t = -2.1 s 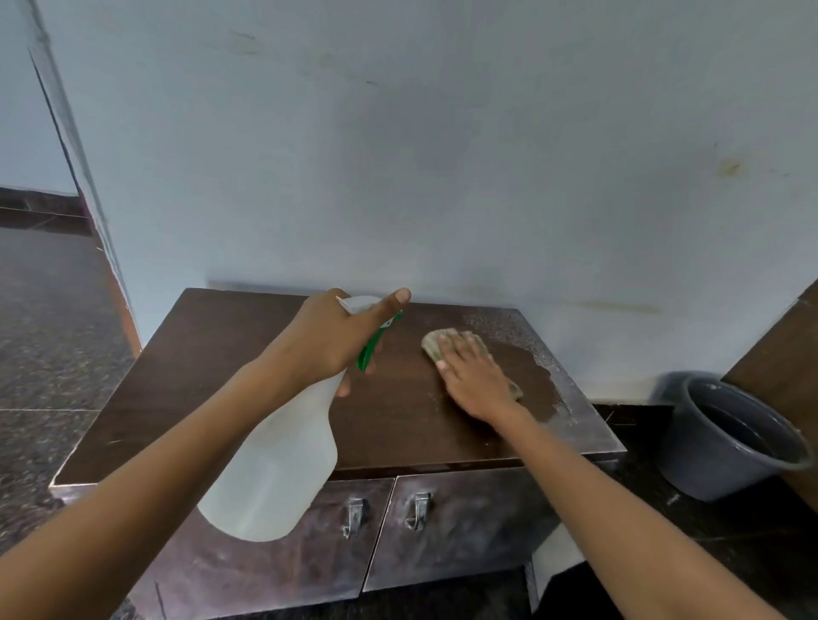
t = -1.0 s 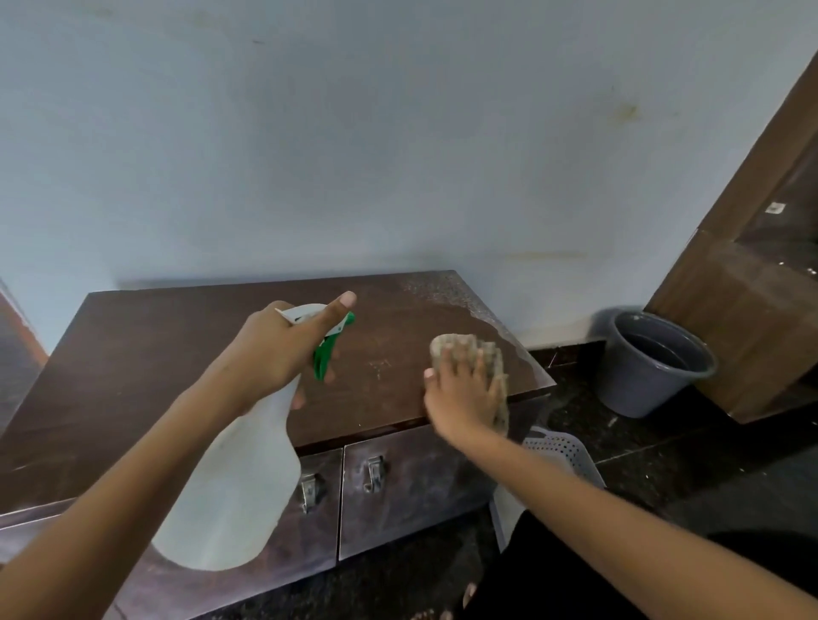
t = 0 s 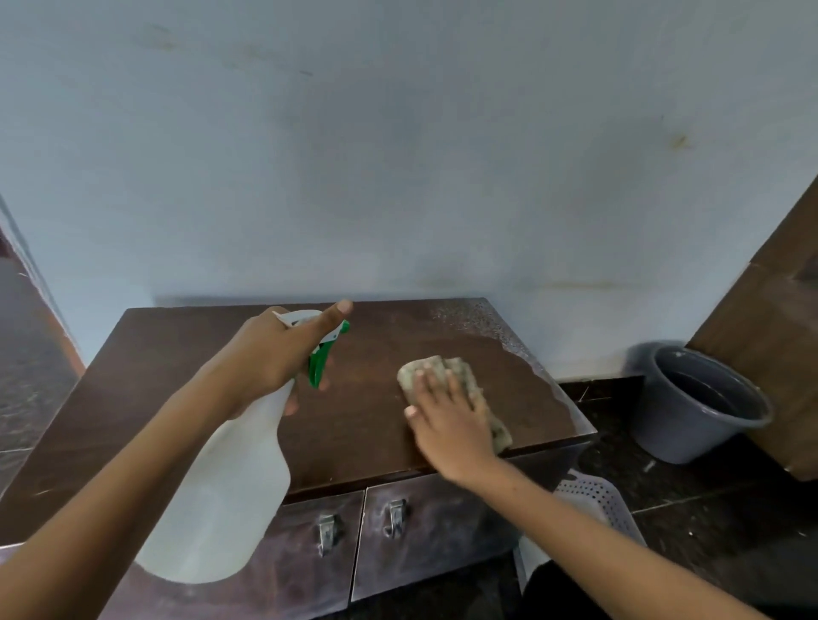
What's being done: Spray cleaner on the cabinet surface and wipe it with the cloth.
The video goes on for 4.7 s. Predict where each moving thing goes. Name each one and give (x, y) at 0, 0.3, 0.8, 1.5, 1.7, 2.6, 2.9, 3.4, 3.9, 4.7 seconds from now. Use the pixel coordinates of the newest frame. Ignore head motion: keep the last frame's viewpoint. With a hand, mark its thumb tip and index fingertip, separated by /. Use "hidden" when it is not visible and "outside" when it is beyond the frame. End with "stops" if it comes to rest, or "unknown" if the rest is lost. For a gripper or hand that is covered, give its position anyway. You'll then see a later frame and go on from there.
white spray bottle with green trigger: (238, 468) (240, 444) (267, 423) (288, 389) (297, 397) (374, 398) (398, 395) (420, 363) (415, 364) (347, 372)
beige checked cloth: (455, 396) (377, 373) (450, 325) (411, 311) (473, 315) (493, 330) (516, 367) (505, 378) (496, 370) (428, 319)
left hand: (352, 295)/(337, 345) (352, 272)/(329, 332) (361, 263)/(342, 333) (382, 245)/(344, 308) (388, 256)/(360, 302) (459, 266)/(429, 317) (483, 267)/(453, 315) (495, 253)/(466, 298) (488, 253)/(457, 292) (417, 247)/(403, 289)
right hand: (410, 401)/(416, 360) (347, 388)/(333, 355) (430, 327)/(429, 304) (378, 306)/(374, 288) (449, 308)/(449, 291) (464, 320)/(465, 300) (477, 358)/(480, 328) (473, 381)/(453, 346) (459, 367)/(450, 337) (386, 315)/(381, 294)

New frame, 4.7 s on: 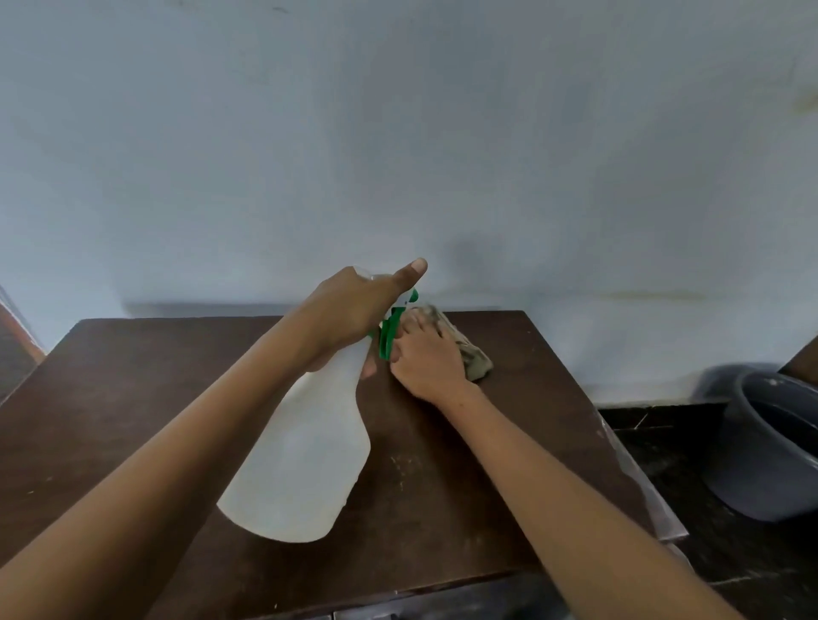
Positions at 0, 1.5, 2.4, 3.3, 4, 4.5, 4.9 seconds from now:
white spray bottle with green trigger: (322, 428) (349, 528) (211, 615) (413, 616) outside outside outside
beige checked cloth: (447, 341) (571, 423) (462, 447) (555, 528) (558, 499) (596, 456) (499, 556)
left hand: (426, 253)/(408, 309) (483, 299)/(469, 365) (391, 331)/(375, 399) (661, 424)/(595, 463) (514, 404)/(463, 448) (484, 426)/(444, 488) (497, 445)/(439, 471)
right hand: (392, 336)/(388, 306) (513, 413)/(512, 368) (395, 458)/(388, 406) (454, 529)/(470, 540) (482, 483)/(495, 423) (542, 438)/(537, 396) (397, 543)/(401, 467)

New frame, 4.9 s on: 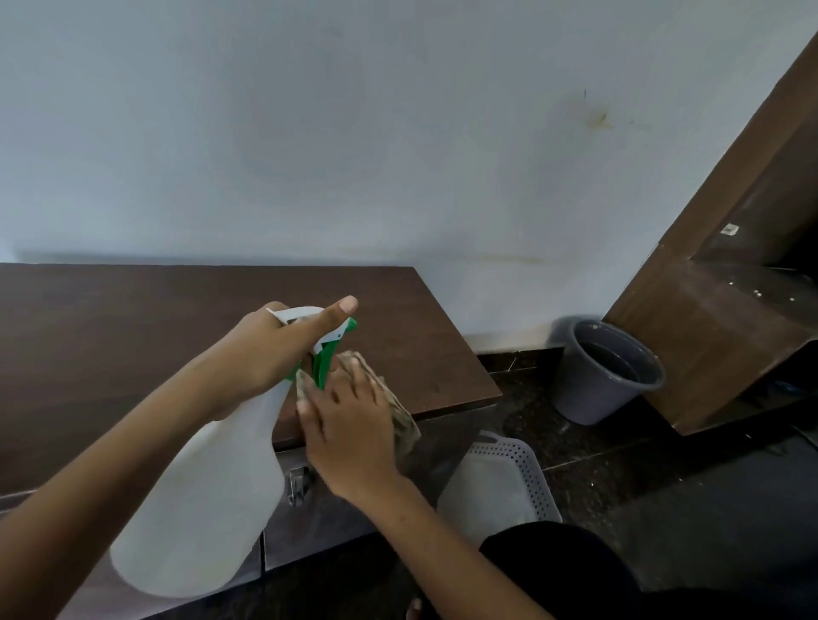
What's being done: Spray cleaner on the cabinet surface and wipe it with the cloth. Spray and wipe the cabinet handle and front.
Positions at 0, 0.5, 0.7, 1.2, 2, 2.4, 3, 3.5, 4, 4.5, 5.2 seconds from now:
white spray bottle with green trigger: (230, 470) (155, 512) (132, 535) outside outside outside outside outside outside outside outside
beige checked cloth: (377, 404) (470, 372) (418, 385) (245, 416) outside outside (277, 412) (310, 413) (308, 416) (306, 418) (336, 417)
left hand: (357, 293)/(334, 344) (298, 306)/(298, 362) (279, 317)/(284, 377) (113, 336)/(133, 401) outside outside (105, 570)/outside (159, 549)/(166, 595) (162, 546)/(169, 602) (149, 580)/outside (264, 534)/(237, 574)
right hand: (305, 395)/(309, 359) (445, 359)/(457, 336) (372, 375)/(396, 344) (198, 461)/(183, 410) outside outside (293, 365)/(272, 351) (337, 369)/(313, 354) (335, 375)/(314, 360) (333, 378)/(313, 361) (362, 378)/(342, 361)

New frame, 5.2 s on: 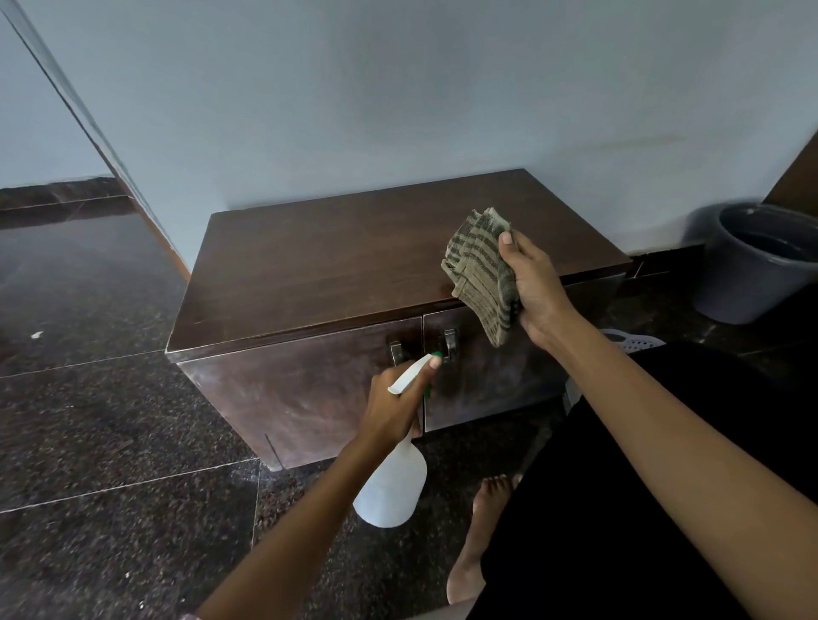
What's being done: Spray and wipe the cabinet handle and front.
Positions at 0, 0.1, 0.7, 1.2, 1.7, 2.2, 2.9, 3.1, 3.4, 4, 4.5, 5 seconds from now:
white spray bottle with green trigger: (396, 455) (396, 456) (316, 501) (284, 491) (285, 487) (301, 484) (284, 481) (286, 472) (302, 469) (305, 462) (302, 468) (349, 451)
beige checked cloth: (482, 271) (482, 271) (431, 408) (387, 388) (369, 378) (374, 377) (383, 393) (387, 388) (376, 380) (376, 389) (378, 392) (461, 331)
left hand: (439, 356)/(419, 395) (443, 358)/(419, 399) (348, 386)/(354, 428) (300, 374)/(315, 417) (294, 371)/(312, 409) (311, 364)/(335, 384) (287, 370)/(313, 405) (288, 364)/(311, 398) (305, 357)/(329, 389) (309, 355)/(333, 382) (302, 353)/(330, 381) (373, 339)/(384, 368)
right hand: (501, 234)/(481, 226) (502, 235)/(482, 227) (437, 368)/(423, 383) (411, 366)/(398, 355) (395, 357)/(409, 357) (390, 352)/(403, 354) (408, 380)/(407, 374) (404, 371)/(408, 360) (388, 360)/(408, 358) (387, 380)/(402, 370) (395, 378)/(402, 370) (451, 347)/(457, 331)

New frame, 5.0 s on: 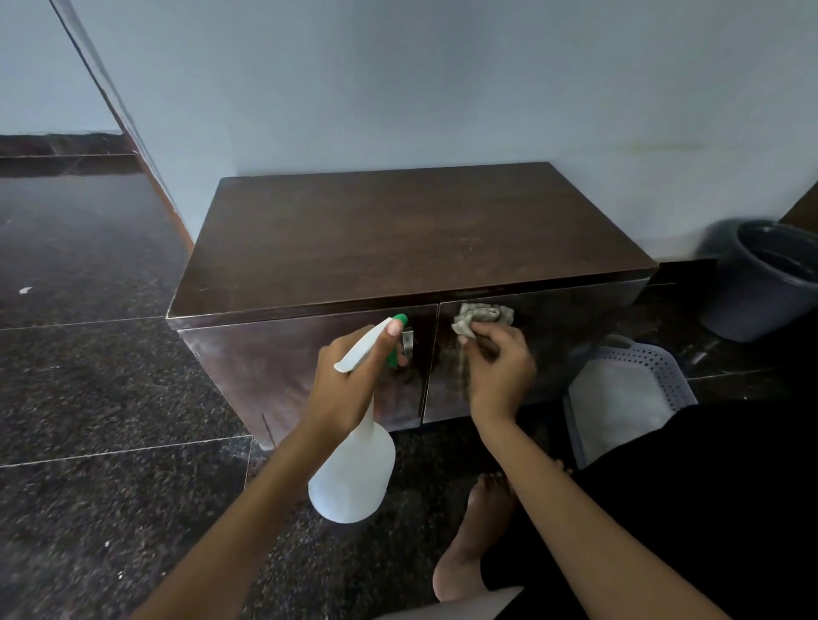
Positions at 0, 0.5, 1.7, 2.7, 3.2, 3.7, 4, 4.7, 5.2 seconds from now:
beige checked cloth: (479, 322) (467, 335) (463, 345) (459, 359) (456, 366) (475, 342) (478, 331) (463, 330) (464, 331)
left hand: (395, 321)/(400, 354) (413, 323)/(415, 365) (408, 327)/(416, 359) (404, 315)/(414, 351) (408, 316)/(413, 362) (403, 315)/(415, 358) (408, 320)/(414, 356) stops
right hand: (467, 338)/(475, 322) (461, 357)/(461, 345) (464, 333)/(483, 326) (463, 349)/(472, 348) (470, 355)/(468, 349) (489, 326)/(497, 318) (476, 348)/(484, 324) (460, 354)/(457, 328) (464, 356)/(458, 334)

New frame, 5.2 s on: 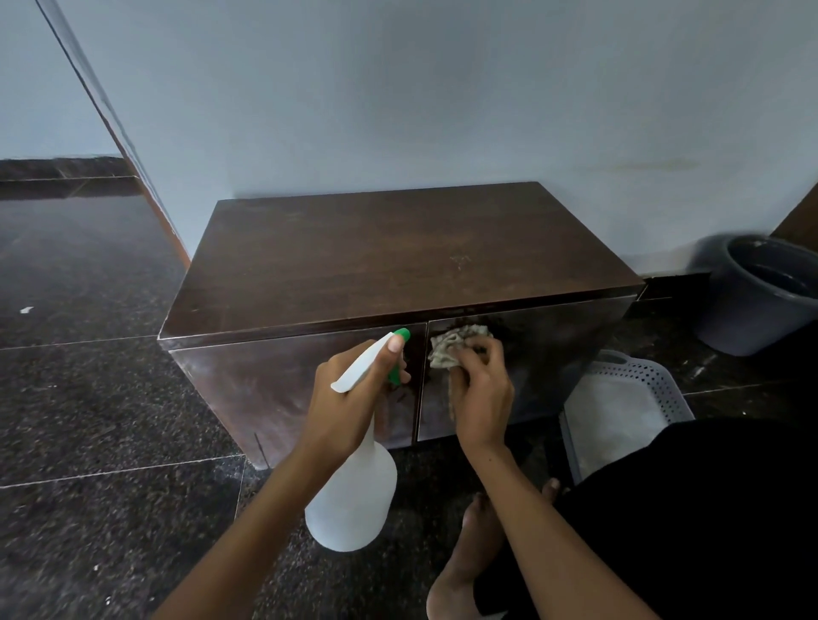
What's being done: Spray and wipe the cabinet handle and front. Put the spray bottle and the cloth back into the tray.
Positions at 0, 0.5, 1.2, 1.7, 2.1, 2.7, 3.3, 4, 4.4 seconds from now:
white spray bottle with green trigger: (358, 458) (372, 453) (352, 459) (350, 461) (353, 459) (369, 432) (496, 358) (692, 364) (664, 374)
beige checked cloth: (454, 349) (459, 362) (448, 381) (448, 374) (461, 356) (482, 344) (632, 294) (781, 390) (703, 403)
left hand: (396, 338)/(406, 372) (406, 332)/(418, 370) (385, 341)/(396, 376) (383, 338)/(396, 378) (384, 334)/(398, 368) (401, 310)/(419, 336) (554, 232)/(557, 265) (769, 295)/(745, 316) (712, 341)/(684, 341)
right hand: (454, 373)/(447, 352) (458, 379)/(458, 367) (446, 391)/(464, 381) (449, 370)/(460, 361) (466, 346)/(478, 332) (497, 316)/(489, 288) (644, 267)/(654, 241) (786, 375)/(775, 351) (722, 404)/(703, 389)

